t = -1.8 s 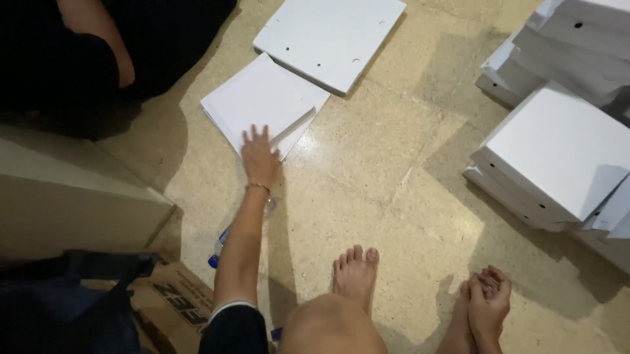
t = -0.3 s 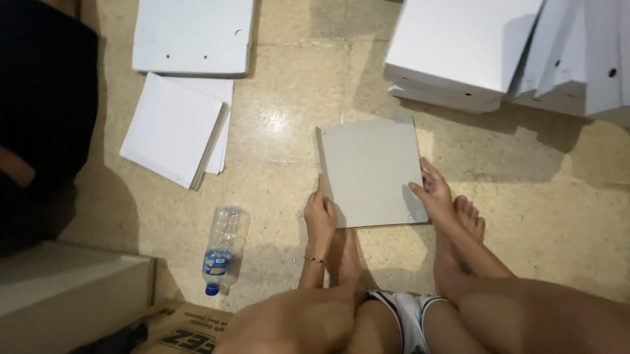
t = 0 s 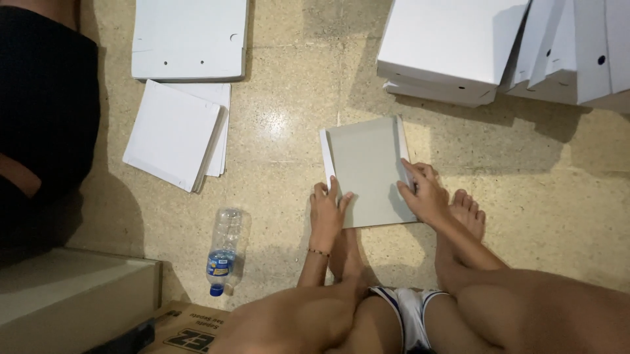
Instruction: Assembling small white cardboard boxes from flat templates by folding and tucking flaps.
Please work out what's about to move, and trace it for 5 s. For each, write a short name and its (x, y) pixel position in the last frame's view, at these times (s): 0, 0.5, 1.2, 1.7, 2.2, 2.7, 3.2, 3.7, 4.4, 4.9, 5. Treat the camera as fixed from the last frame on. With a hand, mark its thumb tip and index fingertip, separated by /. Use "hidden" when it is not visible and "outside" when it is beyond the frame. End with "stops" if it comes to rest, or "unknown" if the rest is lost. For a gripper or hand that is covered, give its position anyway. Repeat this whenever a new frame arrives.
white and grey cardboard box lid: (368, 172) (371, 170) (370, 167) (385, 160) (382, 153) (380, 153) (385, 175) (386, 176) (374, 154) (365, 139) (358, 140)
left hand: (353, 194)/(335, 179) (350, 197)/(334, 152) (340, 212)/(335, 150) (367, 221)/(375, 185) (367, 207)/(359, 179) (356, 196)/(355, 174) (352, 212)/(354, 193) (353, 210)/(355, 191) (350, 201)/(347, 199) (327, 148)/(311, 126) (357, 138)/(334, 100)
right hand: (399, 184)/(402, 162) (392, 175)/(404, 161) (385, 166)/(395, 133) (423, 160)/(437, 143) (413, 204)/(410, 167) (414, 192)/(413, 155) (405, 157)/(408, 122) (400, 158)/(393, 145) (419, 189)/(424, 157) (422, 127)/(415, 95) (427, 106)/(406, 62)

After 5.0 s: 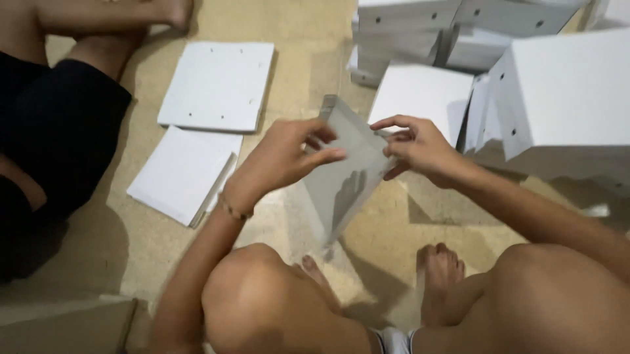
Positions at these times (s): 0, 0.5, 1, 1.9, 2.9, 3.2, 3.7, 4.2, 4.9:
white and grey cardboard box lid: (344, 169) (367, 103) (365, 136) (366, 202) (353, 206) (344, 182) (350, 155) (335, 169) (326, 99)
left hand: (342, 159)/(330, 141) (371, 161)/(368, 158) (357, 176)/(362, 167) (353, 150)/(349, 145) (367, 159)/(359, 146) (345, 138)/(351, 128) (295, 86)/(294, 97) (351, 122)/(352, 136) (367, 133)/(368, 127)
right hand: (387, 153)/(376, 129) (403, 149)/(383, 130) (372, 168)/(363, 143) (374, 150)/(370, 141) (363, 145)/(360, 142) (374, 164)/(348, 119) (359, 189)/(352, 99) (367, 168)/(370, 146) (369, 161)/(378, 132)

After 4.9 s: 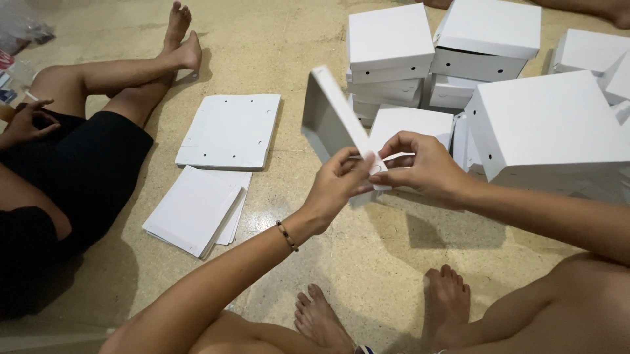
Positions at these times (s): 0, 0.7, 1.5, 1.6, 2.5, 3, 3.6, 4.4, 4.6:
white and grey cardboard box lid: (337, 133) (345, 126) (342, 142) (342, 171) (342, 151) (340, 153) (333, 142) (364, 172) (367, 156)
left hand: (370, 157)/(371, 155) (384, 183)/(376, 156) (370, 177)/(364, 173) (369, 176)/(363, 174) (371, 173)/(367, 172) (375, 178)/(367, 175) (374, 175)/(364, 173) (358, 153)/(354, 143) (350, 140)/(344, 134)
right hand: (372, 182)/(379, 160) (386, 155)/(392, 160) (382, 168)/(381, 167) (382, 169)/(378, 168) (383, 168)/(380, 165) (382, 166)/(379, 167) (379, 173)/(378, 168) (379, 185)/(361, 161) (368, 198)/(354, 146)

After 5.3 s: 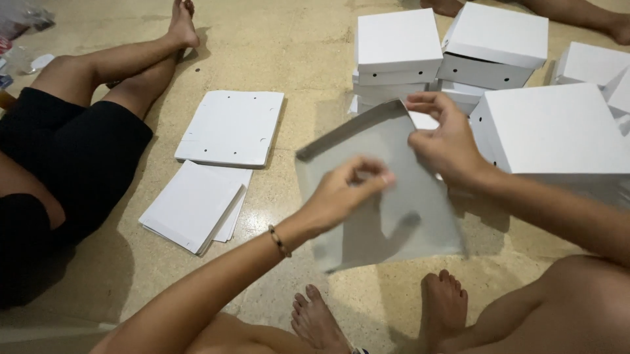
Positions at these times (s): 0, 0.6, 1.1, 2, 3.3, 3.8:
white and grey cardboard box lid: (379, 192) (380, 160) (349, 215) (372, 221) (377, 220) (361, 217)
left hand: (390, 183)/(388, 169) (405, 209)/(408, 203) (358, 175)/(357, 171) (364, 177)/(353, 166) (367, 169)/(347, 155) (368, 172)/(348, 160)
right hand: (417, 146)/(411, 99) (416, 106)/(424, 98) (377, 174)/(376, 158) (380, 158)/(379, 157) (379, 165)/(375, 159) (370, 165)/(368, 161)

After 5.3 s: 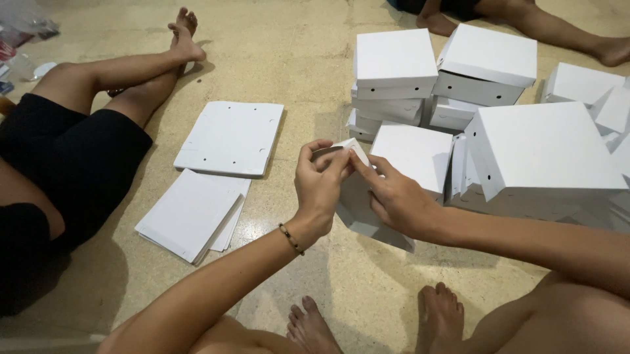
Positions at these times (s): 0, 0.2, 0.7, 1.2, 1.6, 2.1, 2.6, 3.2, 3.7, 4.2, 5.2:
white and grey cardboard box lid: (362, 199) (361, 202) (350, 200) (352, 163) (362, 242) (358, 214) (358, 233) (358, 227) (356, 226) (352, 223) (348, 232)
left hand: (345, 153)/(331, 142) (342, 151)/(330, 147) (358, 146)/(339, 139) (403, 202)/(396, 196) (373, 189)/(368, 187) (368, 241)/(366, 242) (367, 263)/(364, 267) (363, 258)/(360, 263) (367, 261)/(363, 262) (373, 267)/(369, 260) (373, 271)/(374, 267)
right hand: (375, 193)/(353, 152) (372, 199)/(348, 160) (386, 185)/(372, 172) (387, 161)/(392, 150) (376, 177)/(382, 186) (377, 226)/(381, 235) (373, 248)/(383, 256) (376, 247)/(385, 252) (372, 258)/(381, 245) (380, 259)/(375, 247) (378, 264)/(372, 254)

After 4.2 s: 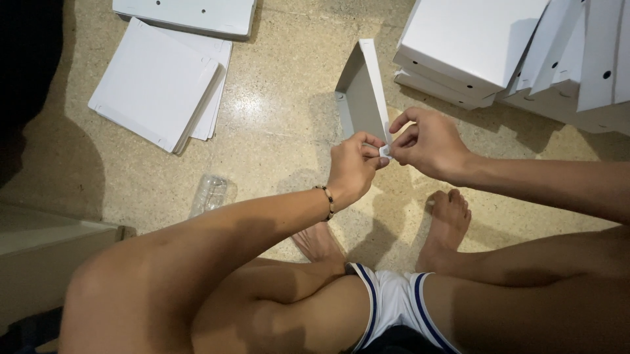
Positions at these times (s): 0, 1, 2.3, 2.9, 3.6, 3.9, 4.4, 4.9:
white and grey cardboard box lid: (362, 98) (354, 110) (348, 107) (339, 95) (344, 86) (380, 137) (404, 59) (300, 38)
left hand: (387, 161)/(381, 150) (384, 163)/(384, 157) (380, 148)/(366, 142) (377, 125)/(367, 122) outside (516, 120)/(468, 70) (467, 166)/(473, 132) (362, 93)/(380, 81)
right hand: (401, 154)/(395, 135) (397, 159)/(389, 145) (403, 157)/(386, 153) (416, 158)/(398, 146) (439, 79)/(435, 64) (454, 66)/(451, 63) (497, 40)/(496, 28) (465, 62)/(473, 38)

